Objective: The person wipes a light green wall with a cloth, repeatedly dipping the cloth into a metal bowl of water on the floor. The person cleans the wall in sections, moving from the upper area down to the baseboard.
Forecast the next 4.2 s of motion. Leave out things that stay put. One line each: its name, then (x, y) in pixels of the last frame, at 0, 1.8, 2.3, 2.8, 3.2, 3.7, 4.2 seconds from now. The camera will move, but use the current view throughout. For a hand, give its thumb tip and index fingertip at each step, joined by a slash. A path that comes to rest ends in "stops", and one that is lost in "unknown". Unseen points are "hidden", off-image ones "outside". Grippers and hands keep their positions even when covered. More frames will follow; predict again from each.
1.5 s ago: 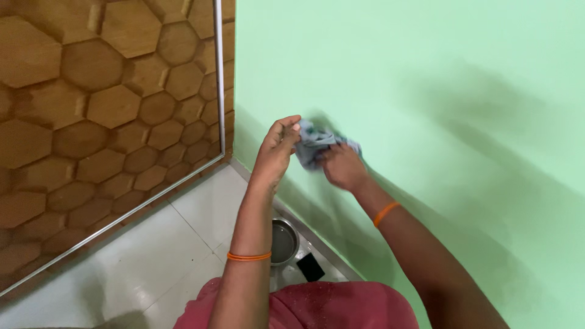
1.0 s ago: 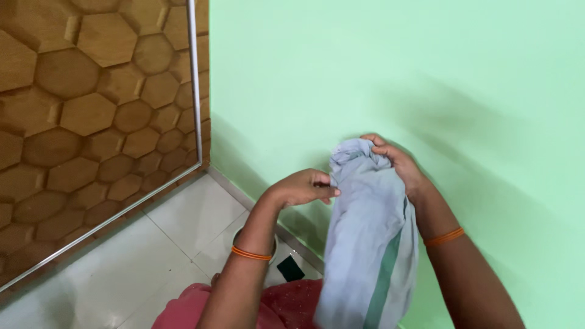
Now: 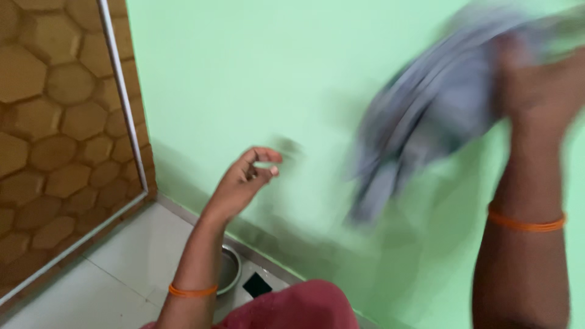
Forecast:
light blue cloth with green stripes: (443, 101) (222, 121) (294, 137) (423, 168) (328, 118) (580, 182) (450, 229)
left hand: (276, 174)/(278, 162) (180, 164)/(168, 156) (187, 139)/(177, 128) (193, 121)/(192, 112) (294, 137)/(284, 124) (338, 195)/(340, 164) (347, 235)/(361, 197)
right hand: (483, 66)/(474, 75) (189, 131)/(181, 123) unknown

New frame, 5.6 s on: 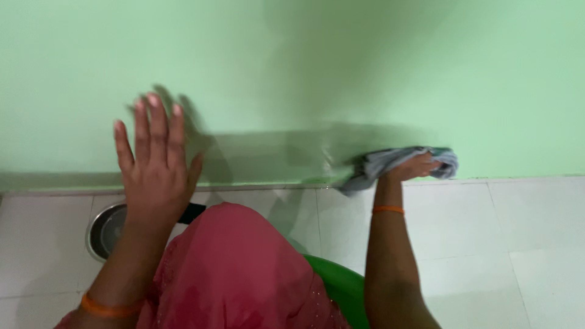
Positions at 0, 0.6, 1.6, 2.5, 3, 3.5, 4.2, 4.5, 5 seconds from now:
light blue cloth with green stripes: (402, 163) (336, 192) (249, 202) (2, 186) outside outside outside outside outside
left hand: (204, 160)/(179, 113) (182, 136)/(170, 105) (75, 264)/(48, 237) (75, 280)/(58, 278) (80, 272)/(66, 266) (3, 261)/outside (65, 212)/(42, 191) (84, 207)/(63, 186) (93, 218)/(70, 194)
right hand: (427, 152)/(438, 157) (338, 179)/(352, 195) (257, 227)/(241, 221) (4, 178)/outside outside outside outside (115, 13)/outside outside

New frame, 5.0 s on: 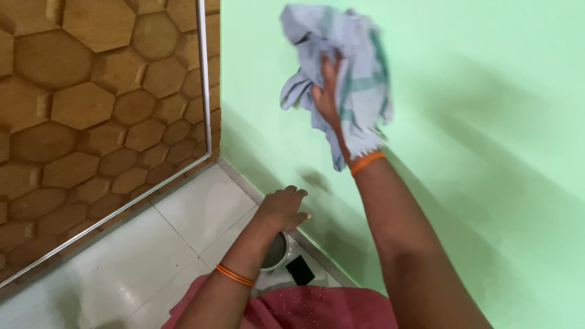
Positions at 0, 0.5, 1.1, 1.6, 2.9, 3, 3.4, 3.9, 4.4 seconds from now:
light blue cloth with green stripes: (346, 78) (412, 149) (371, 151) (372, 146) (321, 140) (343, 142) outside (344, 205) (334, 180)
left hand: (307, 219)/(304, 195) (312, 215)/(308, 192) (309, 217)/(306, 192) (306, 215)/(304, 191) (300, 211)/(295, 189) (299, 210)/(295, 187) (300, 213)/(297, 188) (320, 214)/(304, 174) (323, 202)/(335, 161)
right hand: (314, 89)/(325, 54) (377, 99)/(371, 86) (359, 141)/(370, 117) (358, 115)/(355, 107) (311, 107)/(302, 113) (339, 102)/(326, 106) (538, 133)/outside (331, 191)/(334, 172) (357, 211)/(358, 186)

